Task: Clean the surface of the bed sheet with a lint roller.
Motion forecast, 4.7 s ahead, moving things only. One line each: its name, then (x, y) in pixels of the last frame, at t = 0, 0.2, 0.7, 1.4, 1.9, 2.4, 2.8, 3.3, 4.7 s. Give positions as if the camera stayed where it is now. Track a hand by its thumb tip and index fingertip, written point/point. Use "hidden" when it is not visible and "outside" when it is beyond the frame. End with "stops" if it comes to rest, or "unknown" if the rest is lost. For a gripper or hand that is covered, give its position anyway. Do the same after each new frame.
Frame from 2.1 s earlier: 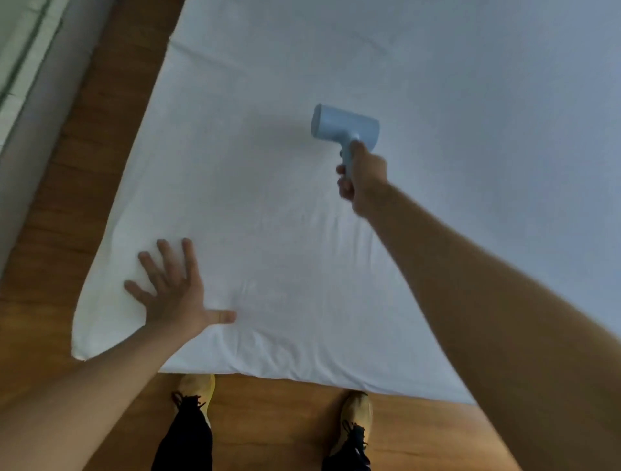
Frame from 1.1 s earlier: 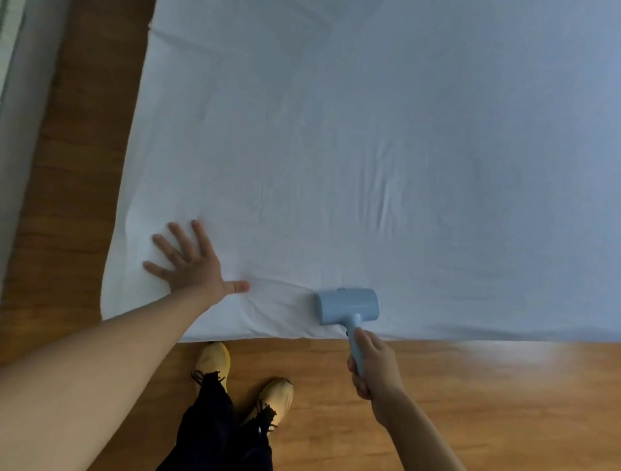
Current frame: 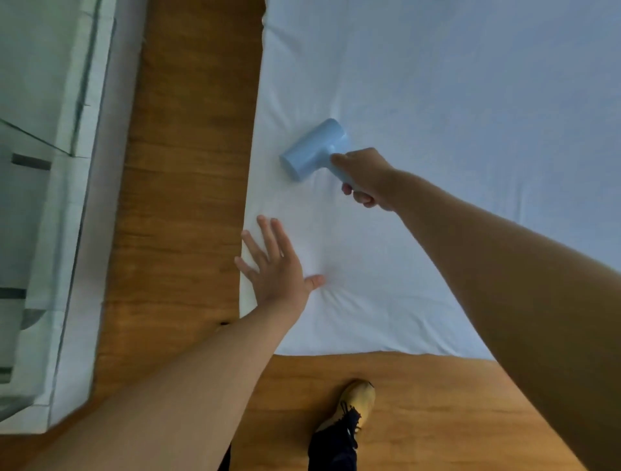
light blue lint roller: (318, 153) (371, 209) (476, 321) (440, 178) (421, 243) (414, 357) (414, 305) (368, 208) (369, 246)
left hand: (324, 275)/(272, 222) (325, 274)/(270, 222) (324, 278)/(273, 222) (326, 276)/(270, 222) (328, 275)/(269, 223) (327, 278)/(272, 222) (327, 277)/(272, 223) (325, 276)/(269, 223) (249, 291)/(243, 259)
right hand: (333, 159)/(341, 176) (394, 218)/(398, 237) (502, 337)/(489, 343) (449, 191)/(427, 210) (428, 251)/(411, 269) (424, 378)/(409, 400) (424, 334)/(413, 357) (379, 219)/(380, 231) (370, 263)/(357, 279)

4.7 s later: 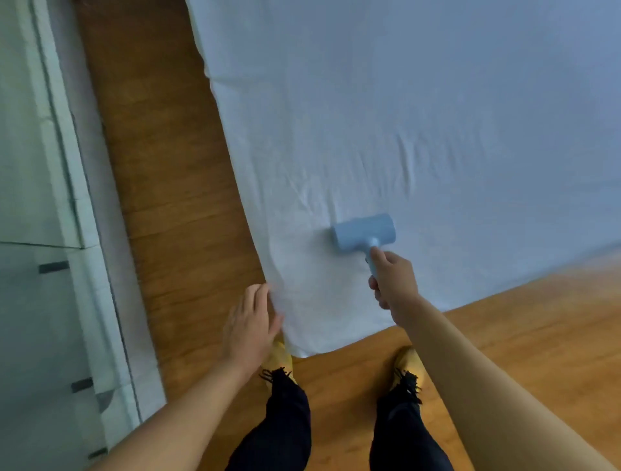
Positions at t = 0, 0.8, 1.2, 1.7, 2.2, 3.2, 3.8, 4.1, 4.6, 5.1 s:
light blue lint roller: (367, 237) (481, 201) (495, 204) (339, 298) (330, 310) (378, 299) (331, 320) (462, 289) (376, 306) (337, 338)
left hand: (282, 310)/(267, 285) (282, 230)/(283, 222) (302, 217)/(319, 190) (313, 192)/(374, 156) (290, 183)/(337, 153) (277, 181)/(331, 137) (285, 181)/(336, 129) (287, 181)/(336, 128) (284, 181)/(335, 130) (283, 182)/(337, 134)
right hand: (373, 250)/(367, 267) (482, 213)/(458, 221) (497, 210)/(478, 215) (328, 309)/(316, 303) (311, 319)/(283, 313) (364, 314)/(351, 311) (311, 335)/(306, 323) (453, 303)/(443, 300) (370, 323)/(355, 321) (335, 367)/(325, 359)

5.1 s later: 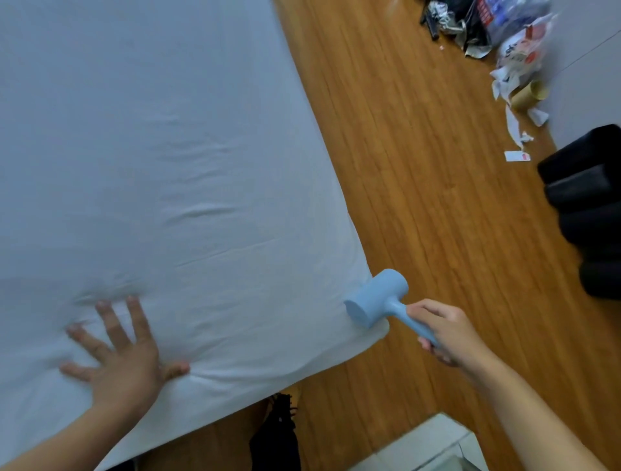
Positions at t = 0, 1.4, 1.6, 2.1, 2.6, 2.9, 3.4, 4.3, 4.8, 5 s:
light blue lint roller: (381, 301) (341, 174) (317, 187) (376, 245) (310, 243) (359, 334) (108, 131) (208, 363) (214, 397) (92, 326)
left hand: (200, 368)/(133, 300) (202, 367)/(133, 299) (203, 366)/(131, 299) (201, 367)/(130, 298) (200, 362)/(124, 298) (198, 360)/(120, 300) (34, 361)/outside (44, 359)/outside (20, 368)/outside outside
right hand: (409, 305)/(402, 314) (364, 174)/(362, 192) (334, 184)/(338, 202) (397, 247)/(401, 272) (322, 252)/(322, 267) (376, 353)/(370, 367) (118, 136)/(122, 158) (224, 387)/(216, 405) (227, 431)/(223, 440) (100, 354)/(119, 355)

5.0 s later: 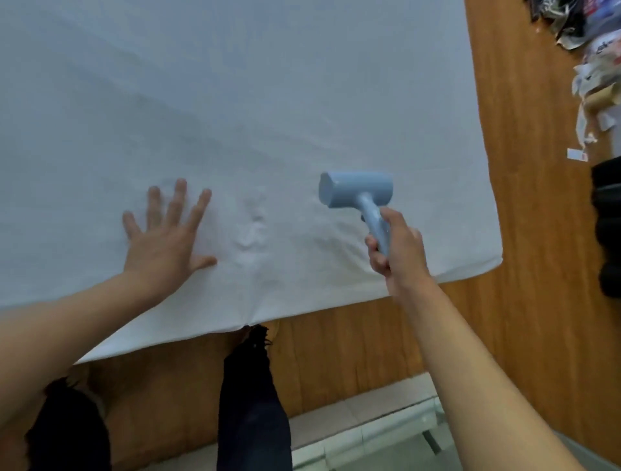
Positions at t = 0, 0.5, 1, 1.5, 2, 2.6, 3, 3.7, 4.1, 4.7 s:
light blue lint roller: (359, 194) (279, 136) (336, 309) (300, 241) (185, 56) (225, 286) (167, 284) (13, 126) (55, 305) outside
left hand: (213, 264)/(201, 194) (178, 267)/(145, 184) (180, 269)/(146, 182) (174, 264)/(143, 187) (81, 240)/(15, 160) (75, 238)/(4, 181) outside outside outside outside
right hand: (379, 212)/(364, 223) (293, 154)/(289, 166) (350, 336)/(340, 334) (314, 273)/(304, 281) (195, 75)/(196, 85) (234, 319)/(221, 320) (184, 319)/(163, 325) (30, 151)/(32, 167) (54, 343)/(53, 343) outside

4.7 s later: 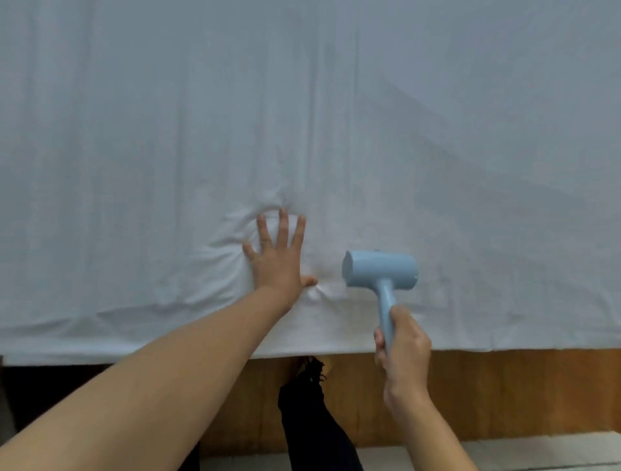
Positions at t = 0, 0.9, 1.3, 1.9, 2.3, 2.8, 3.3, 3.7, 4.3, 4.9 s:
light blue lint roller: (381, 276) (298, 239) (302, 352) (213, 176) (206, 156) (207, 301) (159, 318) outside (25, 252) (66, 351)
left hand: (316, 277)/(301, 214) (210, 264)/(176, 189) (208, 265)/(175, 195) (157, 284)/(122, 224) (162, 281)/(126, 225) (98, 296)/(71, 250) outside outside outside outside
right hand: (391, 309)/(378, 317) (305, 265)/(296, 272) (308, 382)/(292, 392) (226, 195)/(216, 211) (212, 168)/(212, 183) (212, 330)/(202, 340) (164, 348)/(152, 363) outside (34, 270)/(37, 284) (62, 378)/(58, 395)

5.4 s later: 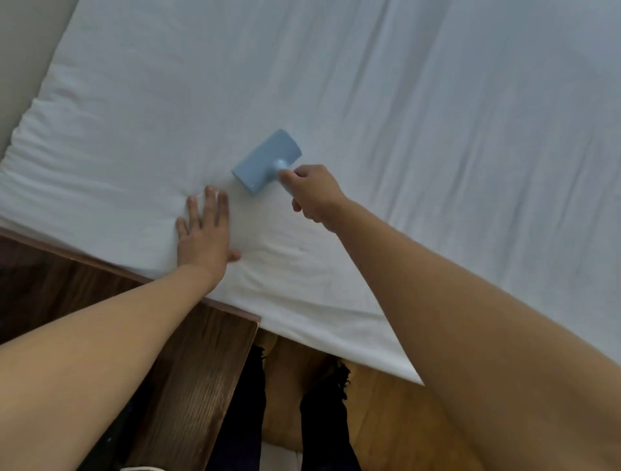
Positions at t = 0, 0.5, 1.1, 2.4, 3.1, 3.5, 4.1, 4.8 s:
light blue lint roller: (270, 164) (351, 224) (419, 277) (337, 345) (352, 177) (351, 245) (354, 341) (339, 186)
left hand: (238, 253)/(219, 193) (238, 255)/(217, 193) (240, 254)/(217, 194) (236, 252)/(215, 195) (237, 253)/(216, 195) (237, 253)/(210, 194) stops
right hand: (286, 175)/(294, 194) (370, 233)/(379, 252) (436, 294)/(438, 309) (344, 361)/(343, 382) (356, 179)/(346, 198) (354, 259)/(345, 273) (358, 358)/(349, 384) (351, 188)/(353, 206)

